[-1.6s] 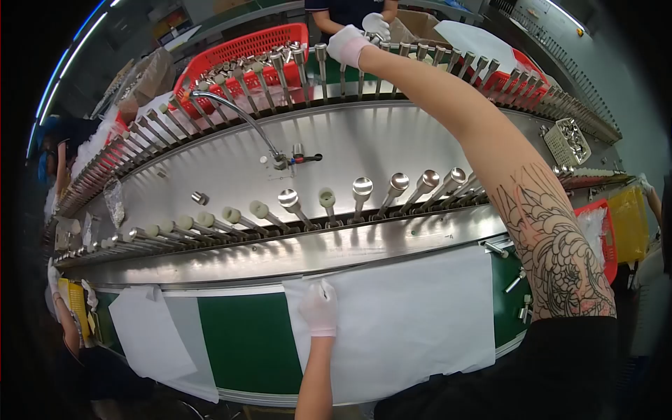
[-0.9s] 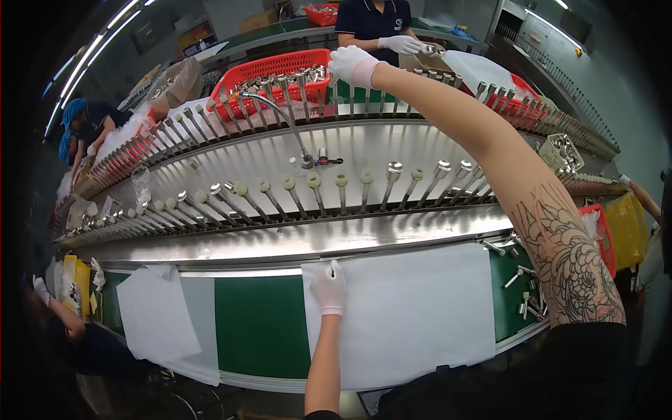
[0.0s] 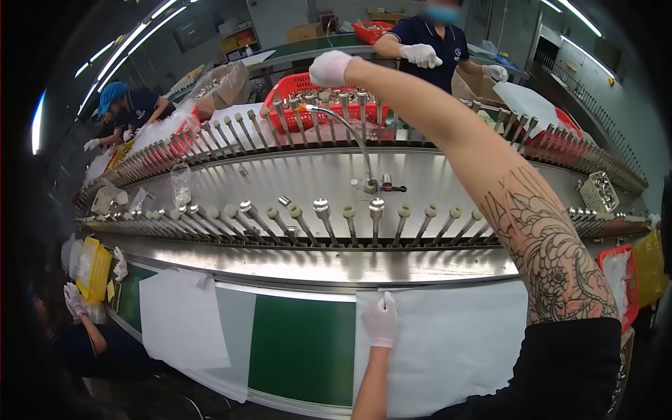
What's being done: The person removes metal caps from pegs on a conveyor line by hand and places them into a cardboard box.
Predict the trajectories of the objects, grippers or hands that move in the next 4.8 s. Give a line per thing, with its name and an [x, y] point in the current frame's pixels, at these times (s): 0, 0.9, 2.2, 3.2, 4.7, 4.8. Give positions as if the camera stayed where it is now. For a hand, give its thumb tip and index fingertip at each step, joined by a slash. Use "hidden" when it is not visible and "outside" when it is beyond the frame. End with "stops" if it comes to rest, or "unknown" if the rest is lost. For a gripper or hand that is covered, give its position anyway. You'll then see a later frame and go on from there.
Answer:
left hand: [385, 295]/[389, 308] [401, 334]/[401, 335] unknown
right hand: [315, 78]/[323, 78] [600, 366]/[603, 346] [637, 355]/[632, 344] unknown

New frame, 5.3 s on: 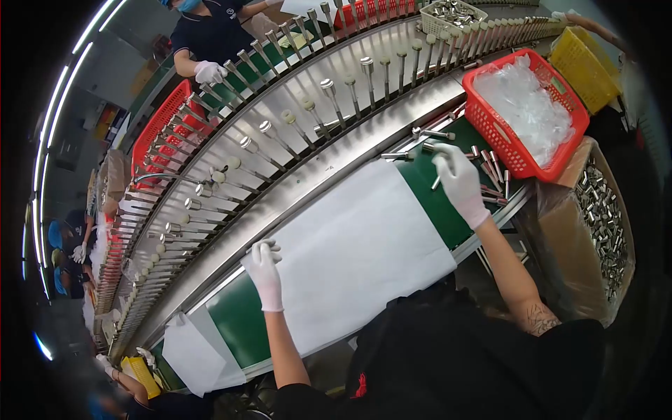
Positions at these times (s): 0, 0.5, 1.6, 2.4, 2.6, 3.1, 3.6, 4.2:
handful of metal caps: hidden hidden [102, 267] [98, 191] [100, 172] [112, 242] [152, 332] [241, 286]
left hand: [263, 246]/[273, 244] [253, 292]/[256, 291] [108, 271]/[104, 268] [178, 148]/[169, 151] [111, 170]/[108, 174] [170, 217]/[161, 213] [115, 327]/[143, 309] [202, 304]/[198, 270]
right hand: [441, 157]/[438, 145] [258, 130]/[260, 122] [216, 156]/[223, 147] [247, 95]/[264, 90] [242, 87]/[260, 90] [249, 125]/[262, 103] [213, 309]/[229, 304] [289, 242]/[254, 235]

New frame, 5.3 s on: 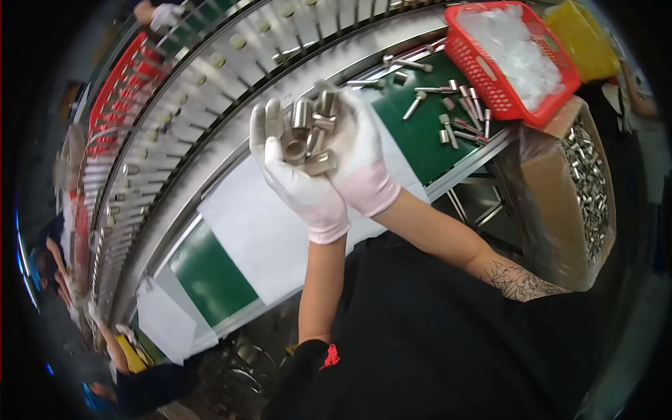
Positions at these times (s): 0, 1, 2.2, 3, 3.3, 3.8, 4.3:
handful of metal caps: hidden hidden hidden [84, 142] [72, 203] [72, 272] [80, 314]
left hand: [261, 148]/[261, 115] [148, 185]/[143, 183] [55, 216]/[61, 226] [106, 189]/[100, 183] [69, 281]/[68, 265] [109, 217]/[103, 202] [83, 318]/[78, 309]
right hand: [345, 98]/[319, 89] [291, 99]/[284, 80] [116, 133]/[127, 109] [84, 160]/[91, 131] [121, 175]/[129, 156] [67, 320]/[64, 294] [103, 224]/[104, 203]

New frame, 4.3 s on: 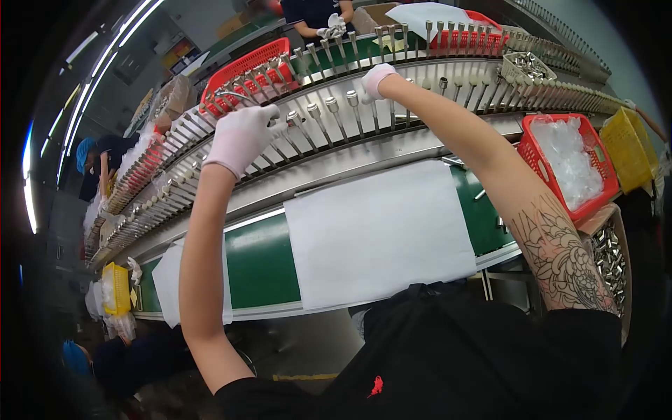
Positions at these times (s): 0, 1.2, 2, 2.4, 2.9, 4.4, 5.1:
handful of metal caps: [275, 122] [304, 197] [322, 181] [346, 181] [399, 184] hidden hidden
left hand: [284, 126]/[272, 120] [277, 195]/[290, 184] [280, 184]/[287, 158] [312, 180]/[309, 156] [377, 174]/[388, 159] [128, 149]/[124, 150] [234, 130]/[230, 118]
right hand: [367, 101]/[377, 91] [330, 166]/[310, 167] [369, 157]/[342, 150] [381, 160]/[361, 151] [423, 170]/[409, 160] [244, 155]/[247, 148] [239, 120]/[246, 115]

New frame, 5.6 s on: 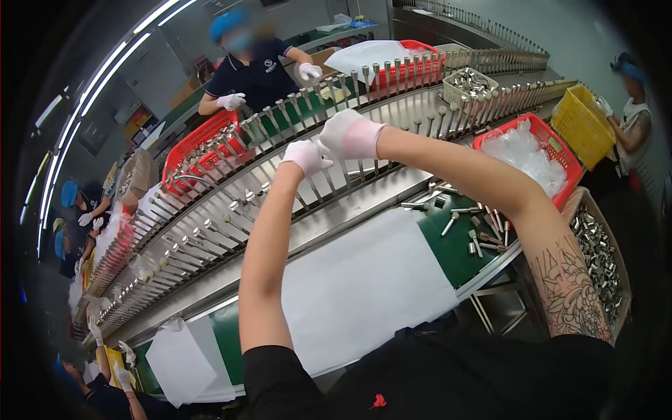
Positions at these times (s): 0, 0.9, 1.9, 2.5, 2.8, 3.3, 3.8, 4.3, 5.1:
handful of metal caps: hidden hidden hidden hidden hidden hidden [354, 265] [338, 216] [302, 103]
left hand: [329, 164]/[316, 159] [378, 131]/[371, 132] [358, 145]/[344, 134] [393, 114]/[388, 118] [412, 108]/[406, 109] [411, 140]/[399, 150] [358, 253]/[361, 256] [307, 137]/[290, 132] [311, 103]/[299, 104]
right hand: [329, 150]/[339, 146] [415, 269]/[416, 267] [393, 129]/[394, 118] [416, 105]/[416, 106] [432, 100]/[431, 101] [500, 164]/[494, 175] [416, 224]/[408, 223] [332, 120]/[344, 118] [408, 114]/[415, 120]

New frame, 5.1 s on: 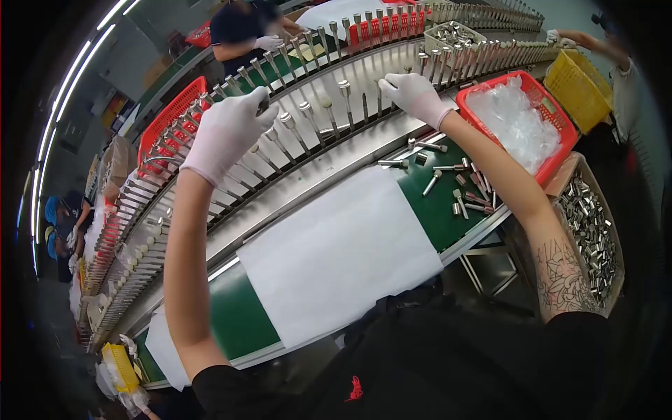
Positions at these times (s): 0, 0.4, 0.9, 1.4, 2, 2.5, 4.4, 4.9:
handful of metal caps: [261, 107] [274, 100] [289, 91] [335, 214] [351, 201] [375, 195] hidden hidden
left hand: [270, 107]/[260, 107] [317, 108]/[299, 104] [312, 87]/[297, 102] [308, 217]/[316, 202] [309, 214]/[317, 186] [361, 191]/[364, 173] unknown
right hand: [378, 88]/[387, 92] [330, 93]/[331, 91] [407, 83]/[414, 91] [367, 183]/[346, 183] [378, 175]/[352, 172] [385, 177]/[370, 173] unknown

